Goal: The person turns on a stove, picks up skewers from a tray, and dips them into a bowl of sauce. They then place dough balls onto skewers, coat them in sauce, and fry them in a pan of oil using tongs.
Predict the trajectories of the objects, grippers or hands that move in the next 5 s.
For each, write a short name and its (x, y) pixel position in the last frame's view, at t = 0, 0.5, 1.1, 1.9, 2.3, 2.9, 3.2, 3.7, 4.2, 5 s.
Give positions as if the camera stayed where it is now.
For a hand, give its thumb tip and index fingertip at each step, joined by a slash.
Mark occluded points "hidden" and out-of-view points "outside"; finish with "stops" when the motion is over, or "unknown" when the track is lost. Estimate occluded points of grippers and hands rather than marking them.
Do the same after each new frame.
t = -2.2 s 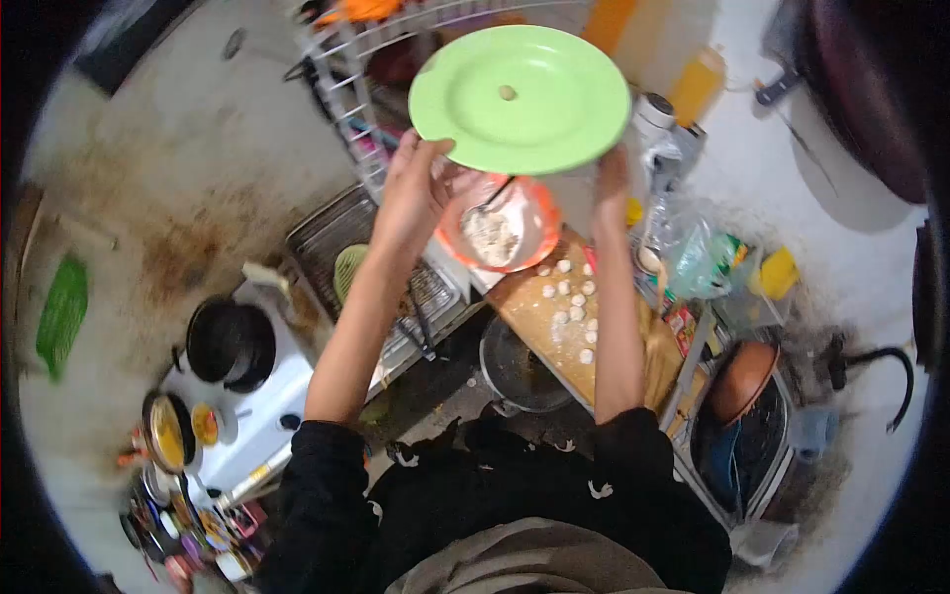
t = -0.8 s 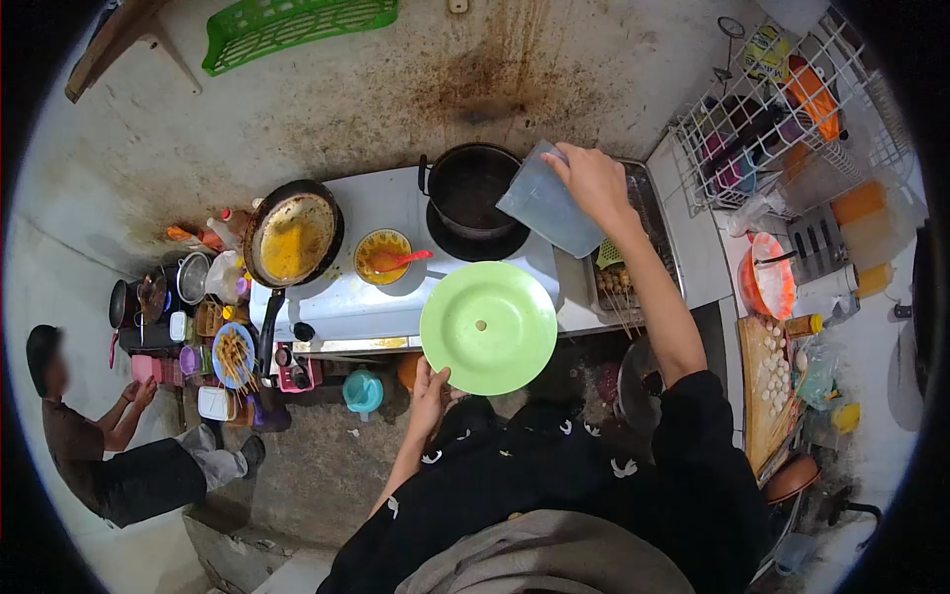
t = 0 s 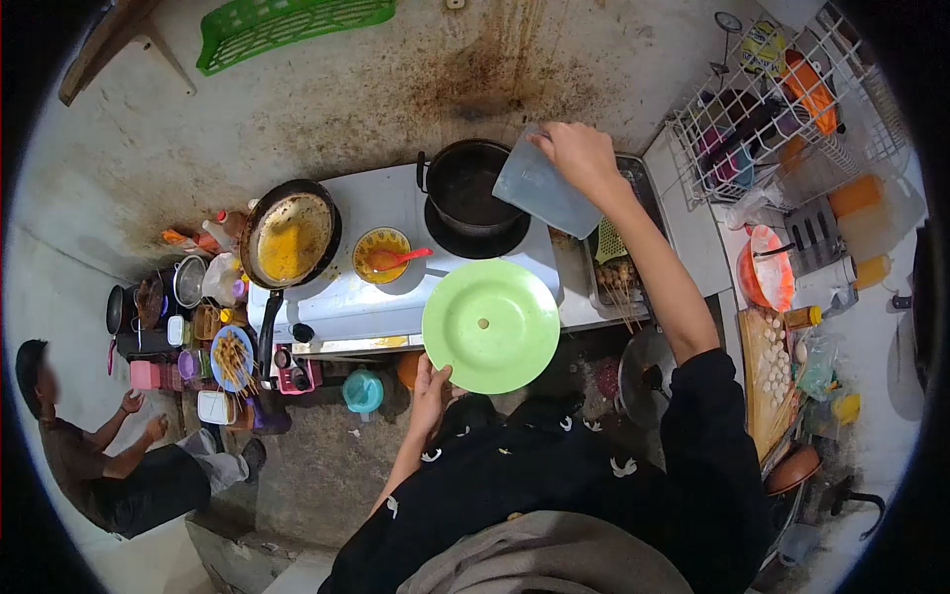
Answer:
light green plate: (490, 325) (501, 326) (506, 329) (509, 330) (519, 331) (588, 297) (714, 258) (836, 213) (813, 216) (813, 218)
translucent plastic pitcher: (546, 186) (547, 183) (545, 183) (548, 165) (559, 173) (700, 201) (846, 229) (793, 245) (789, 239) (788, 235)
left hand: (449, 368)/(444, 348) (458, 367)/(454, 348) (463, 369)/(459, 351) (465, 369)/(462, 350) (475, 369)/(471, 349) (534, 329)/(531, 305) (680, 273)/(668, 245) (827, 223)/(824, 209) (811, 220)/(806, 211) (813, 232)/(805, 216)
right hand: (535, 141)/(554, 143) (529, 142)/(552, 144) (520, 148)/(546, 151) (499, 174)/(504, 173) (513, 178)/(524, 176) (769, 208)/(751, 219) (857, 278)/(846, 276) (821, 249)/(813, 250) (805, 258)/(794, 255) (817, 295)/(812, 291)

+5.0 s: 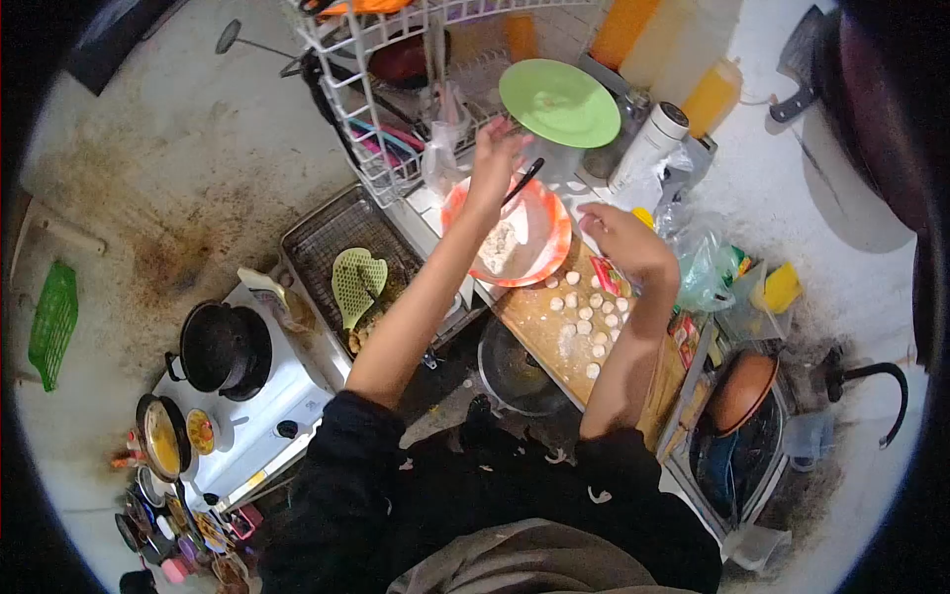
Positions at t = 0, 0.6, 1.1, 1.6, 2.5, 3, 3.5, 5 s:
left hand: (515, 141)/(502, 124) (335, 464)/(336, 451) (273, 468)/(248, 446) (270, 463)/(244, 437) (273, 460)/(246, 432) (274, 462)/(247, 433) (277, 477)/(246, 451) (278, 473)/(247, 447)
right hand: (586, 222)/(585, 214) (311, 434)/(315, 439) (292, 428)/(282, 437) stops

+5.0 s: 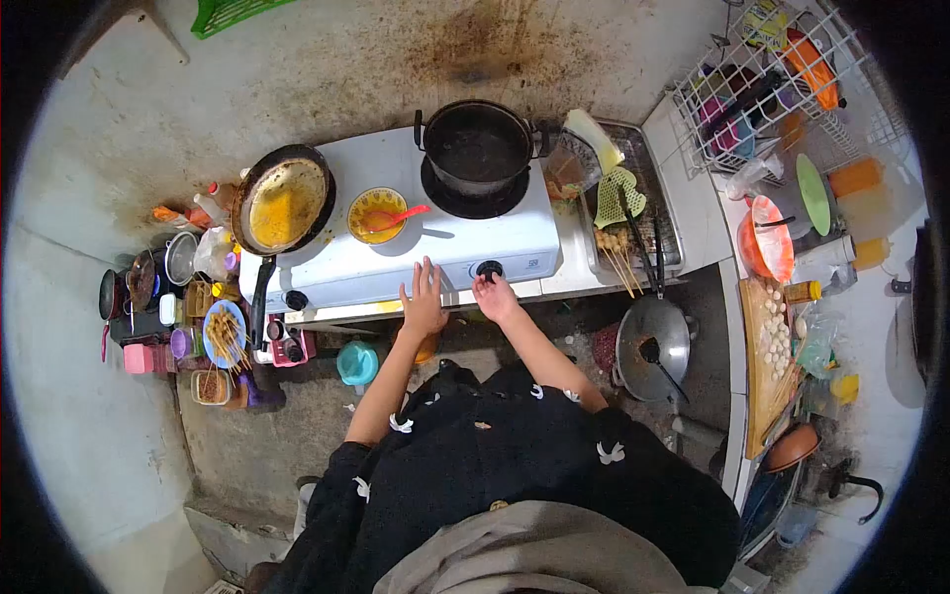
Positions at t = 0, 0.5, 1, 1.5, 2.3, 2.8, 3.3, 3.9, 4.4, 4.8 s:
left hand: (443, 313)/(435, 264) (442, 313)/(436, 266) (443, 311)/(436, 266) (442, 313)/(435, 267) (517, 326)/(520, 313) (686, 309)/(691, 290) (813, 215)/(800, 189) (808, 204)/(804, 191) stops
right hand: (493, 273)/(484, 277) (493, 272)/(484, 276) (493, 273)/(486, 276) (492, 272)/(484, 275) (540, 327)/(534, 327) (736, 322)/(724, 316) (834, 249)/(832, 243) (807, 258)/(803, 256) (802, 247)/(796, 247) (802, 244)/(795, 242)

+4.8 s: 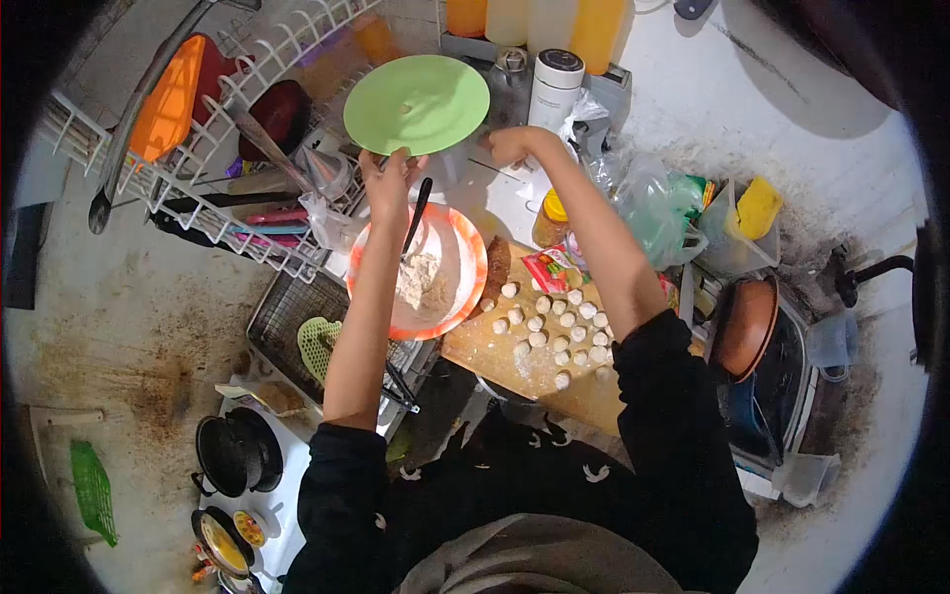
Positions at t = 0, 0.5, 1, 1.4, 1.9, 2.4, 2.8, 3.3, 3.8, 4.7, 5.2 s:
small dough ball: hidden hidden hidden hidden (474, 208) (461, 257) (496, 295) (487, 272) (478, 251) (464, 266) (494, 258)
left hand: (403, 147)/(386, 138) (404, 147)/(388, 138) (408, 148)/(389, 140) (411, 150)/(391, 143) (450, 218)/(454, 199) (461, 254)/(443, 225) (498, 301)/(488, 258) (507, 288)/(518, 266) (476, 260)/(485, 236) (459, 270)/(472, 252) (498, 271)/(498, 252)
right hand: (495, 160)/(493, 160) (487, 169)/(489, 168) (485, 171)/(487, 170) (489, 176)/(493, 168) (510, 246)/(483, 216) (495, 175)/(495, 169) (485, 165)/(487, 159) (476, 165)/(477, 159) (467, 165)/(466, 158) (475, 152)/(473, 138) (486, 184)/(483, 169)

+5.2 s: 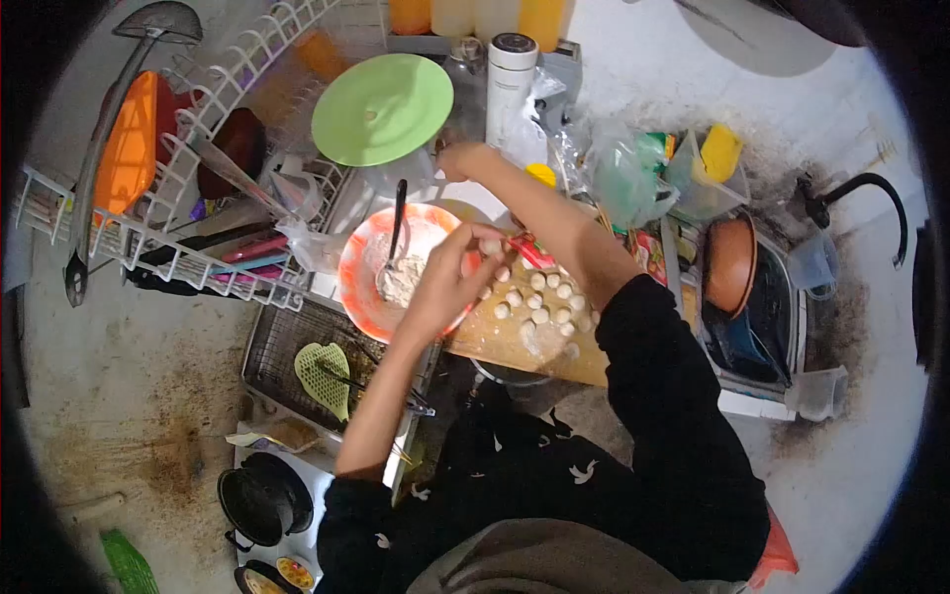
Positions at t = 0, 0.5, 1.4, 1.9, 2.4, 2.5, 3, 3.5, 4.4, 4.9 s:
small dough ball: (490, 245) (515, 266) (554, 300) (577, 292) (546, 283) (540, 282) (532, 283) (530, 287) (552, 286) (568, 288)
small dough ball: hidden hidden (578, 297) (603, 283) (571, 258) (563, 256) (569, 260) (579, 256) (597, 270) (600, 287)
bamboo skewer: hidden hidden hidden (662, 255) (620, 299) (615, 298) (604, 302) (605, 298) (608, 311) (608, 321)
left hand: (496, 257)/(493, 238) (515, 233)/(508, 220) (582, 313)/(570, 298) (600, 294)/(591, 278) (566, 268)/(568, 249) (556, 265)/(557, 246) (564, 272)/(551, 265) (574, 267)/(540, 271) (595, 273)/(568, 280) (592, 274)/(569, 273)
right hand: (457, 176)/(450, 161) (548, 230)/(541, 178) (646, 315)/(653, 299) (668, 281)/(671, 276) (657, 343)/(650, 321) (653, 344)/(645, 322) (637, 345)/(628, 326) (639, 345)/(626, 326) (629, 351)/(612, 331) (633, 356)/(617, 336)

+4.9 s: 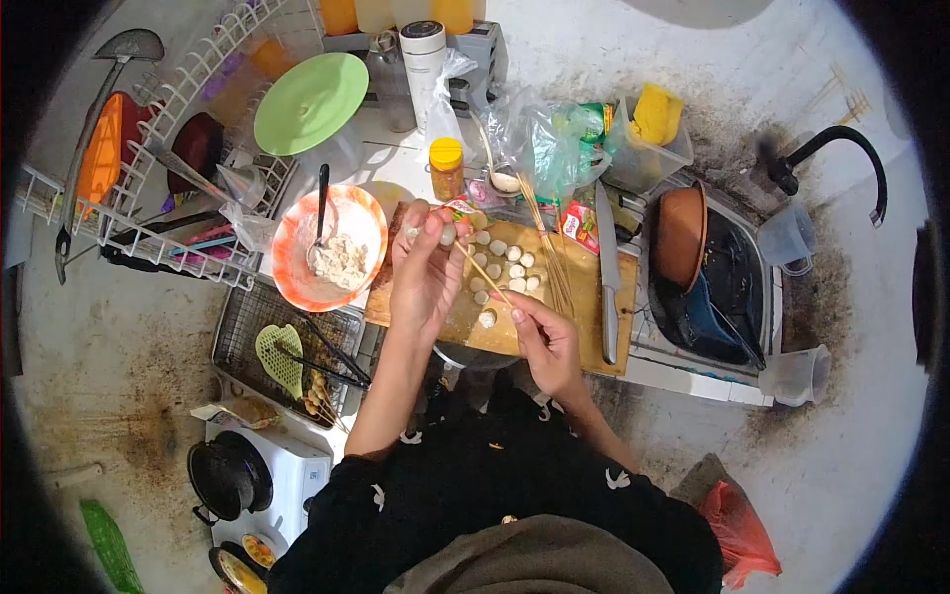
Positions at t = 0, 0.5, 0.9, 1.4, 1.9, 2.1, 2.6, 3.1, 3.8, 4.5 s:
small dough ball: (411, 235) (414, 239) (461, 277) (475, 264) (481, 271) (485, 272) (475, 271) (478, 273) (451, 255) (418, 261)
small dough ball: (447, 233) (459, 233) (504, 268) (504, 247) (528, 239) (521, 252) (547, 253) (517, 268) (530, 266) (491, 307)
bamboo skewer: (484, 275) (489, 269) (488, 251) (517, 260) (536, 259) (531, 272) (553, 265) (530, 281) (511, 257) (466, 289)
left hand: (430, 219)/(417, 222) (448, 223)/(425, 235) (493, 260)/(475, 267) (459, 250)/(489, 235) (467, 261)/(495, 229) (467, 263)/(493, 231) (458, 262)/(495, 237) (455, 260)/(499, 240) (439, 252)/(465, 230) (416, 274)/(413, 233)
right hand: (515, 312)/(498, 292) (518, 308)/(500, 286) (516, 297)/(503, 280) (491, 276)/(495, 255) (493, 277)/(489, 251) (492, 280)/(491, 263) (515, 263)/(515, 248) (489, 291)/(494, 276) (522, 283)/(522, 270) (511, 316)/(502, 310)

